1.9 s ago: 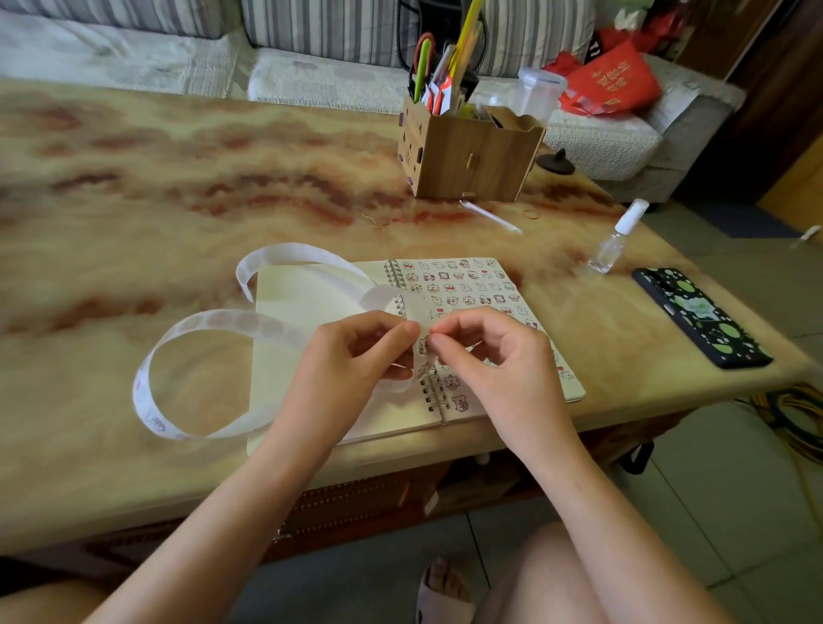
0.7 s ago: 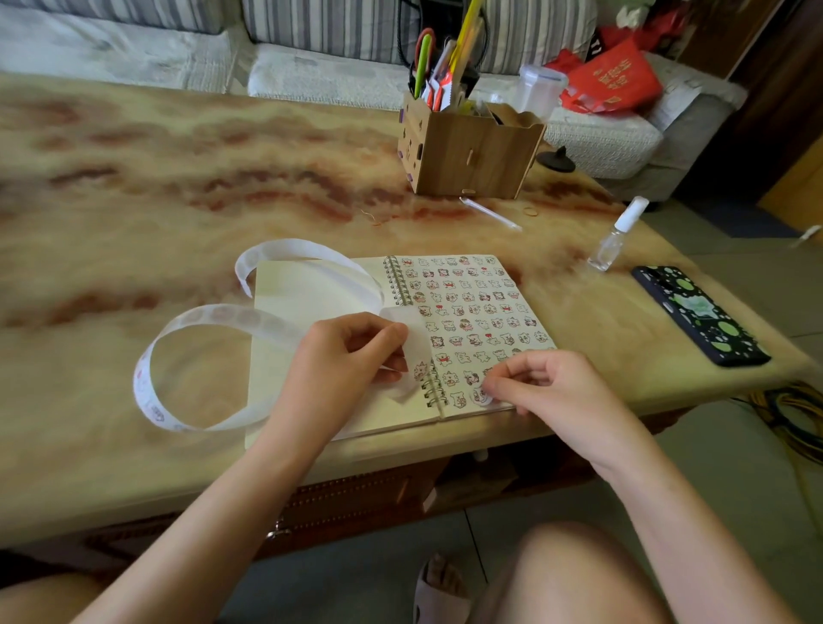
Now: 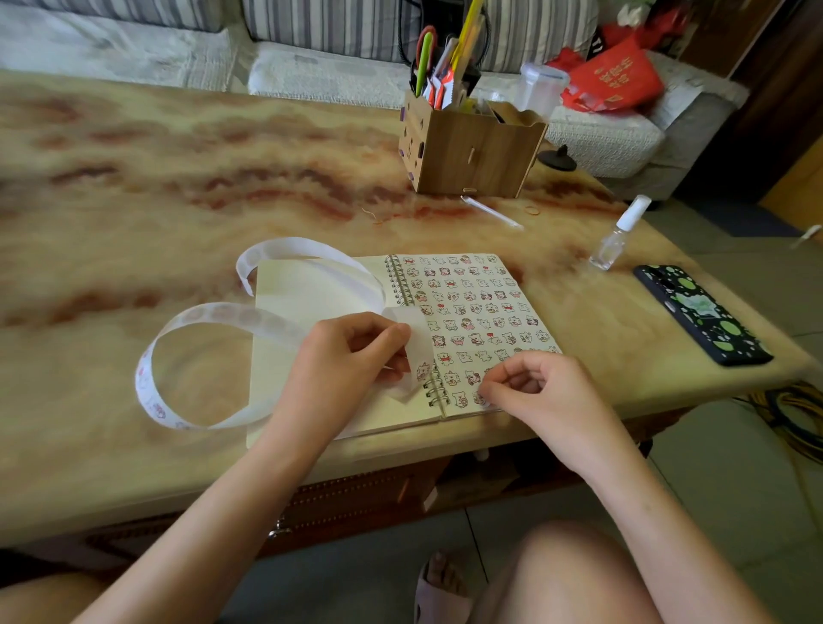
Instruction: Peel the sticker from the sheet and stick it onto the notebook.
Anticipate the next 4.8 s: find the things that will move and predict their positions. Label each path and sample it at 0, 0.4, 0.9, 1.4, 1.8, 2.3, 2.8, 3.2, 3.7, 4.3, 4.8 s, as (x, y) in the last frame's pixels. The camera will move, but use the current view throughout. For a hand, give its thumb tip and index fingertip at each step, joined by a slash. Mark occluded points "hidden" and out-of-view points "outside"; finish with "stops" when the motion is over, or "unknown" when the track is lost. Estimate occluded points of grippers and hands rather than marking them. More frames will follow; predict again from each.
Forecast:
small round cartoon sticker: (423, 372) (423, 374) (423, 373) (424, 368) (424, 357) (438, 353) (431, 361) (477, 353) (502, 391) stops
left hand: (401, 330)/(413, 349) (402, 332)/(413, 351) (403, 331)/(414, 348) (403, 326)/(414, 344) (403, 316)/(415, 332) (427, 336)/(434, 352) (422, 338)/(431, 356) (411, 331)/(421, 351) (411, 336)/(419, 355) stops
right hand: (477, 386)/(480, 386) (480, 388)/(495, 374) (486, 381)/(492, 377) (492, 369)/(493, 366) (426, 356)/(433, 343) (443, 349)/(442, 338) (434, 357)/(435, 352) (481, 351)/(482, 349) (497, 380)/(497, 380) (494, 385)/(496, 384) (491, 389)/(501, 379)

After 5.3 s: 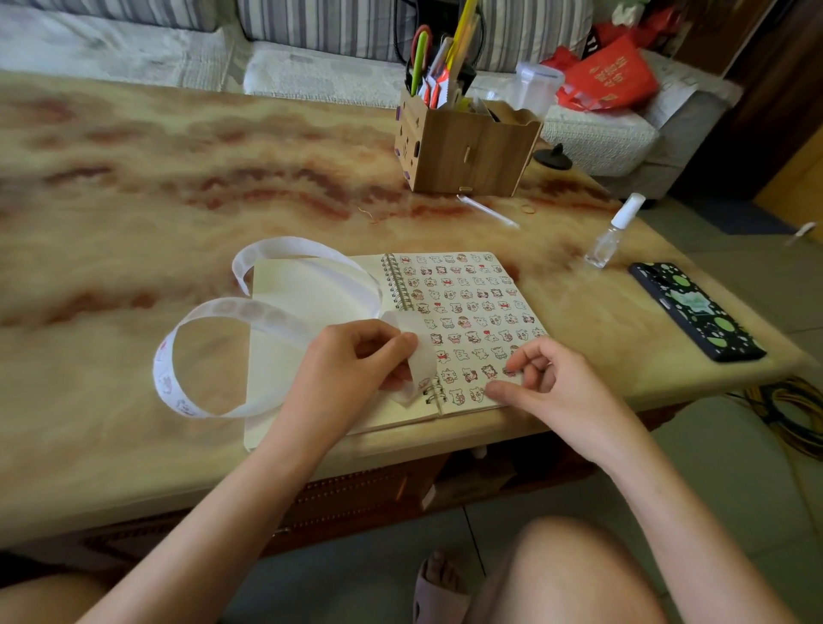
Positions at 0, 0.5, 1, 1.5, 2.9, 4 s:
small round cartoon sticker: hidden hidden (419, 360) (429, 345) (435, 355) (519, 385)
left hand: (410, 336)/(415, 356) (408, 335)/(415, 353) (402, 314)/(407, 330) (416, 316)/(426, 340) (416, 332)/(424, 349) (409, 336)/(417, 355)
right hand: (482, 385)/(504, 369) (486, 373)/(503, 367) (443, 346)/(447, 340) (438, 344)/(438, 332) (440, 352)/(445, 351) (512, 375)/(514, 377)

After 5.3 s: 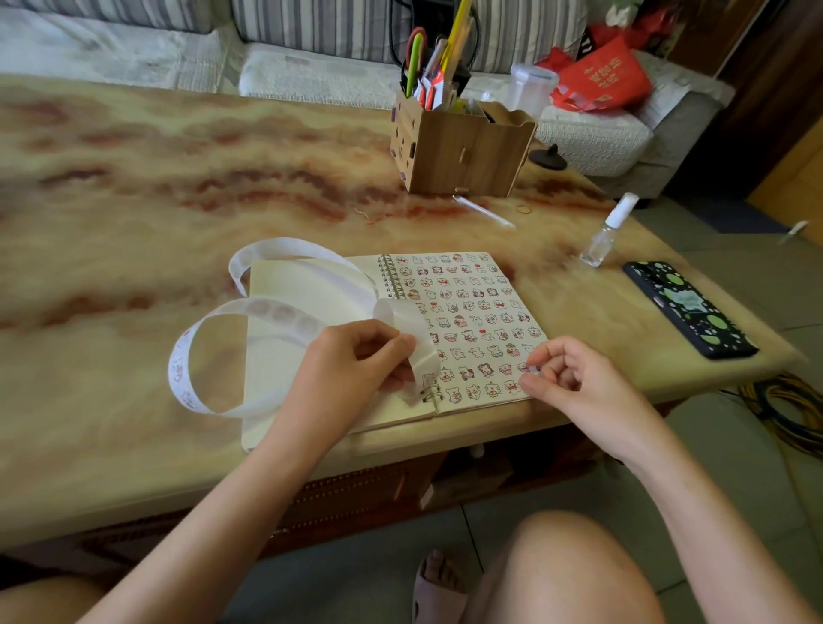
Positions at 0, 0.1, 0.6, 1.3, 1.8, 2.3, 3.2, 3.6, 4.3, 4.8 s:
small round cartoon sticker: hidden hidden (423, 353) (434, 348) (436, 349) (434, 349) (445, 356) (538, 366) (534, 380) (530, 382)
left hand: (406, 339)/(415, 356) (408, 338)/(416, 357) (400, 310)/(411, 327) (409, 301)/(427, 336) (425, 331)/(435, 345) (422, 328)/(435, 343) (419, 332)/(426, 350) (415, 336)/(423, 355) stops
right hand: (515, 373)/(524, 363) (505, 367)/(523, 362) (534, 337)/(537, 335) (436, 339)/(436, 332) (442, 341)/(440, 334) (441, 340)/(442, 337) (447, 346)/(449, 349) (538, 356)/(535, 357) (526, 371)/(527, 372) (521, 380)/(526, 376)

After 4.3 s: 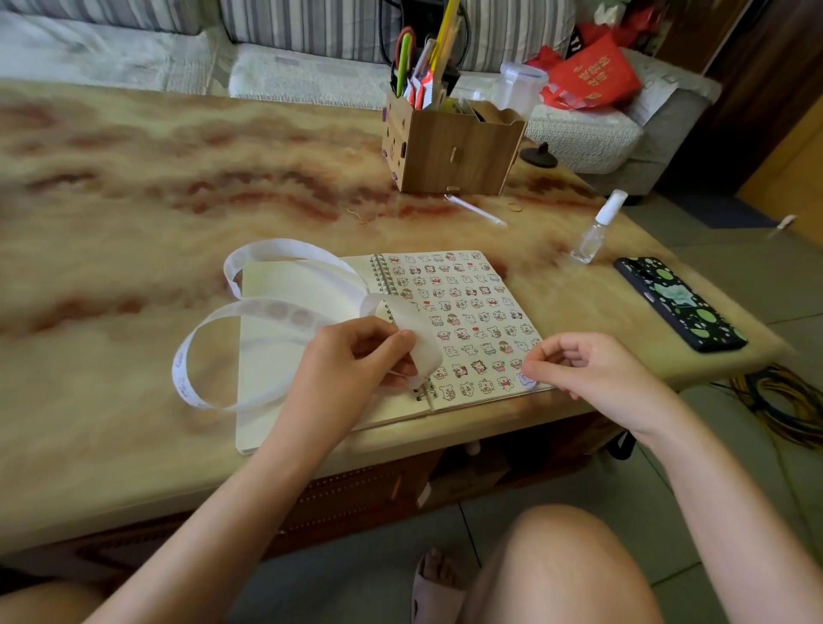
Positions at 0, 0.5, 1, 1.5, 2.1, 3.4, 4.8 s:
small round cartoon sticker: hidden hidden hidden hidden hidden (434, 349) (543, 368)
left hand: (407, 336)/(414, 352) (408, 336)/(415, 354) (408, 340)/(417, 355) (410, 338)/(417, 354) (410, 339)/(418, 354) (423, 335)/(431, 347) (413, 339)/(421, 355)
right hand: (519, 367)/(520, 368) (515, 376)/(519, 372) (525, 362)/(525, 359) (517, 376)/(527, 360) (529, 370)/(527, 356) (442, 344)/(438, 334) (543, 360)/(544, 361)

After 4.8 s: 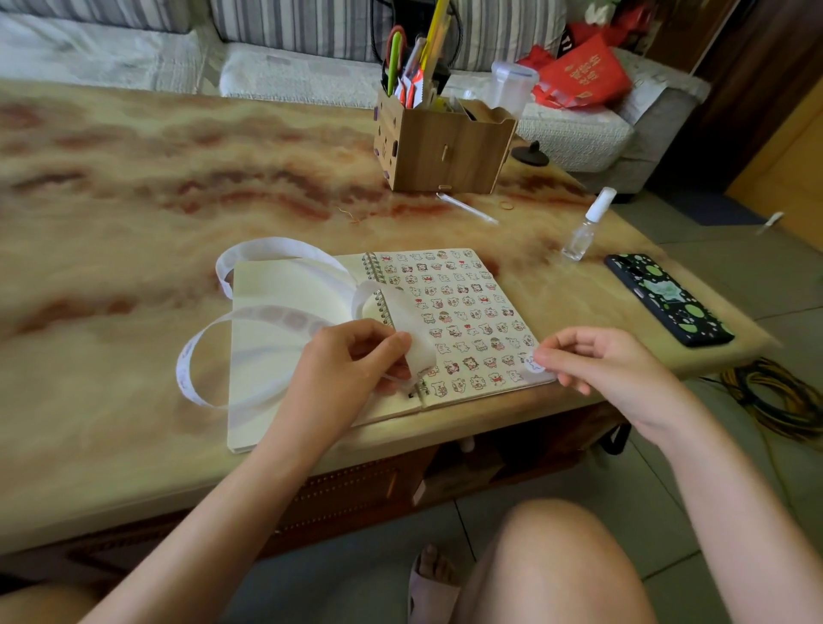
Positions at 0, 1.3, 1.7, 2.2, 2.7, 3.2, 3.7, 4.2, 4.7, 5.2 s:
left hand: (404, 337)/(412, 353) (404, 340)/(412, 356) (403, 339)/(410, 354) (404, 338)/(412, 356) (401, 332)/(411, 351) (397, 312)/(406, 332) (392, 308)/(405, 327) (414, 328)/(421, 348) stops
right hand: (533, 356)/(534, 358) (524, 372)/(529, 366) (534, 364)/(535, 357) (530, 358)/(535, 354) (543, 360)/(544, 347) (458, 336)/(455, 322) (424, 345)/(430, 328) (433, 342)/(427, 331) (433, 345)/(426, 337) (427, 348)/(430, 342)

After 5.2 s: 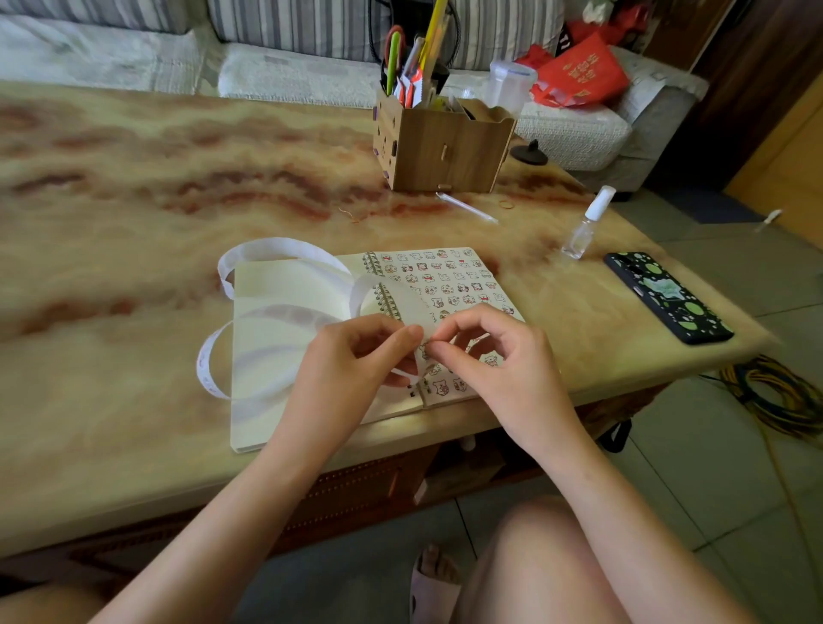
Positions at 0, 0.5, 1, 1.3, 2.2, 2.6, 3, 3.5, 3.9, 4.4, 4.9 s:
small round cartoon sticker: (427, 351) (487, 339) (552, 364) stops
left hand: (416, 329)/(427, 348) (410, 330)/(415, 355) stops
right hand: (429, 347)/(432, 341) (488, 335)/(489, 332) (550, 355)/(549, 359) (550, 357)/(547, 361) (546, 362)/(544, 362) (547, 362)/(544, 362) (543, 362)/(544, 360) (555, 347)/(556, 345) (551, 357)/(551, 352) (545, 366)/(553, 354) (557, 372)/(553, 355)

